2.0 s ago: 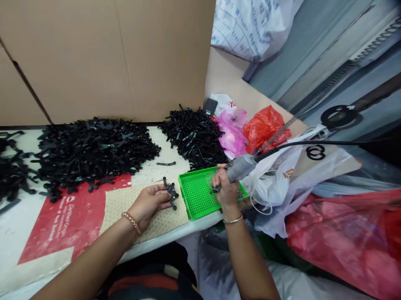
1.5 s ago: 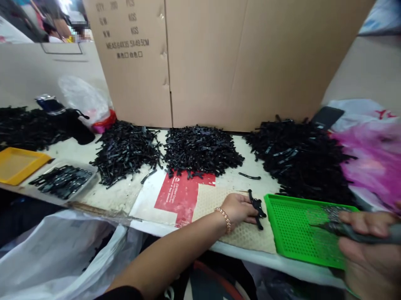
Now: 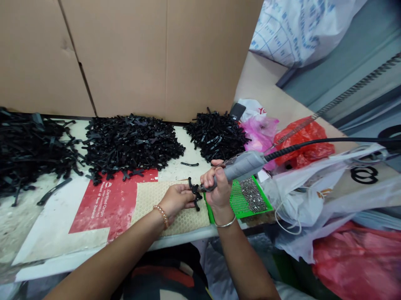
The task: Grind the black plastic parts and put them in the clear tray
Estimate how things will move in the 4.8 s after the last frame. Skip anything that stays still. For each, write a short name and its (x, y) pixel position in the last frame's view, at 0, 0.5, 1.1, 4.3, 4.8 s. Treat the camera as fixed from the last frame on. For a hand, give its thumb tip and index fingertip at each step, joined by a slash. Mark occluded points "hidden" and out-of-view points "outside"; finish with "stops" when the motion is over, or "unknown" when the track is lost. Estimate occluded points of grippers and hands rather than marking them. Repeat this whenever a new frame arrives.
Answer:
gray corded electric hand tool: (240, 167) (242, 168) (243, 168) (227, 158) (227, 158)
curved black plastic strip: (189, 164) (189, 164) (189, 164) (189, 164) (173, 172)
left hand: (201, 197)/(200, 190) (199, 198)/(201, 190) (199, 197)/(200, 190) (57, 192)/(65, 182) (55, 185)/(66, 182)
right hand: (219, 168)/(214, 164) (219, 167)/(215, 164) (220, 168)/(215, 164) (186, 198)/(179, 189) unknown

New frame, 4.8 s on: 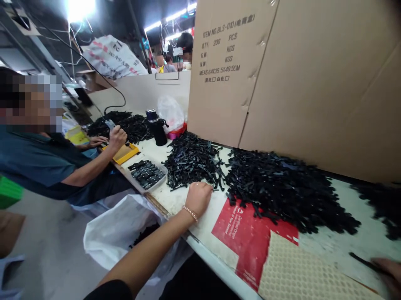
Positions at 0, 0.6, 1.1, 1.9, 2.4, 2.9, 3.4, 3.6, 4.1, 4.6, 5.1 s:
curved black plastic strip: (350, 260) (302, 255) (282, 269) (294, 276) (297, 272) (299, 272) (274, 252) (235, 231) (209, 227) (227, 251) outside
black plastic link arm: hidden (246, 243) (279, 268) (300, 276) (302, 271) (304, 273) (272, 247) (230, 217) (210, 214) (229, 233) (266, 276)
small black plastic connector: hidden hidden hidden hidden hidden hidden hidden hidden (227, 199) (237, 228) (272, 263)
left hand: (212, 191)/(215, 191) (254, 236)/(263, 236) (285, 270)/(288, 278) (309, 286)/(315, 288) (311, 281)/(315, 283) (314, 283)/(318, 288) (278, 245)/(279, 254) (237, 217)/(237, 225) (212, 212)/(214, 226) (233, 233)/(246, 243) (278, 294)/(292, 296)

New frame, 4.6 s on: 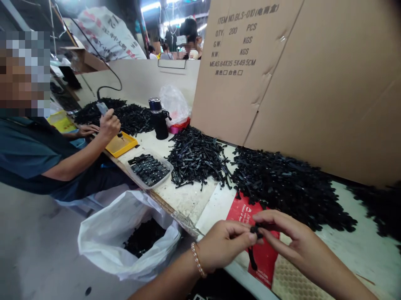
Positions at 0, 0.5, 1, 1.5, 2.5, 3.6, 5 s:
curved black plastic strip: (252, 255) outside (291, 299) (290, 282) outside outside outside
black plastic link arm: (253, 236) (300, 282) (279, 269) (281, 266) (298, 268) (302, 265) (299, 268)
small black plastic connector: (258, 230) (300, 267) (308, 266) (319, 261) (302, 254) (306, 255) (310, 259)
left hand: (261, 237)/(269, 246) outside (289, 269)/(295, 272) (287, 255)/(295, 262) (314, 279)/(315, 299) (319, 280)/(310, 288) (317, 286)/(314, 295)
right hand: (262, 227)/(253, 220) (308, 274)/(292, 247) (313, 264)/(303, 245) (319, 269)/(313, 243) (302, 255)/(290, 235) (306, 262)/(296, 241) (310, 269)/(302, 234)

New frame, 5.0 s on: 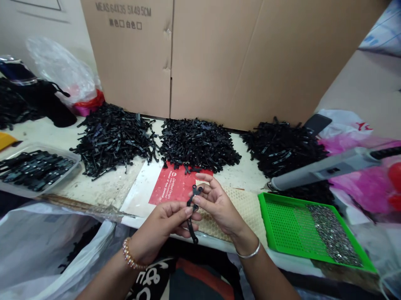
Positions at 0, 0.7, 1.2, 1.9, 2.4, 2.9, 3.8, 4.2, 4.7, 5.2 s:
gray corded electric hand tool: (323, 169) (323, 169) (323, 169) (323, 169) (323, 169) (323, 169) (323, 169) (341, 163) outside outside
curved black plastic strip: (191, 227) (191, 228) (185, 197) (201, 193) (226, 201) (240, 209) (249, 220) (252, 209) (257, 213) (260, 213)
black plastic link arm: (190, 203) (190, 200) (177, 193) hidden hidden hidden hidden hidden hidden hidden
small black plastic connector: (197, 193) (198, 190) (189, 191) (206, 195) (232, 202) (246, 207) (253, 214) (257, 208) (262, 213) (265, 214)
left hand: (196, 209)/(200, 215) (197, 207)/(201, 213) (191, 194)/(175, 179) (208, 196)/(205, 195) (235, 200)/(233, 200) (251, 207)/(243, 207) (261, 222)/(252, 217) (266, 213)/(254, 209) (274, 219)/(259, 214) (275, 221)/(262, 215)
right hand: (196, 199)/(197, 177) (197, 194)/(200, 177) (198, 195)/(198, 189) (211, 223)/(220, 201) (289, 296)/outside (260, 293)/(260, 288) (259, 234)/(263, 216) (280, 168)/(299, 153) (366, 209)/(360, 201) (359, 223)/(351, 215)

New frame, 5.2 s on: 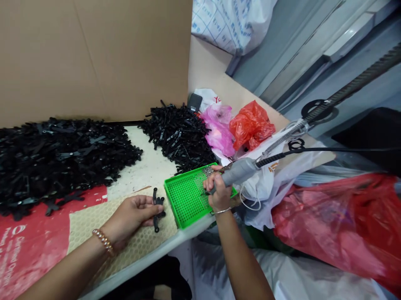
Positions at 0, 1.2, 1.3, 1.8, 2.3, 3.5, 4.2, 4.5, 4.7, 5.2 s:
gray corded electric hand tool: (236, 174) (230, 173) (230, 174) (206, 161) (194, 165) stops
right hand: (216, 174)/(214, 169) (211, 175)/(210, 173) (211, 175)/(210, 172) (189, 163)/(184, 156) (177, 166)/(174, 160) (177, 171)/(175, 164) stops

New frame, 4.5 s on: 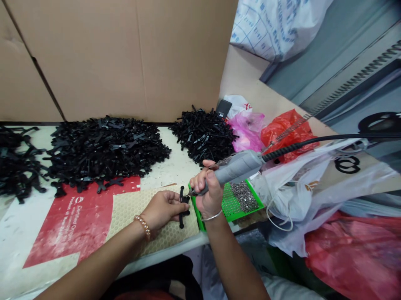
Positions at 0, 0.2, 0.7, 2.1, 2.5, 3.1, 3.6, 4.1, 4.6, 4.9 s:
gray corded electric hand tool: (234, 169) (234, 170) (232, 171) (221, 167) (281, 186) (262, 186) (266, 186) (241, 185) (236, 184) (237, 185)
right hand: (209, 171)/(206, 165) (209, 172)/(206, 165) (207, 172)/(205, 166) (195, 174)/(193, 171) (253, 181)/(250, 176) (243, 184)/(241, 180) (246, 183)/(243, 178) (215, 187)/(209, 174) stops

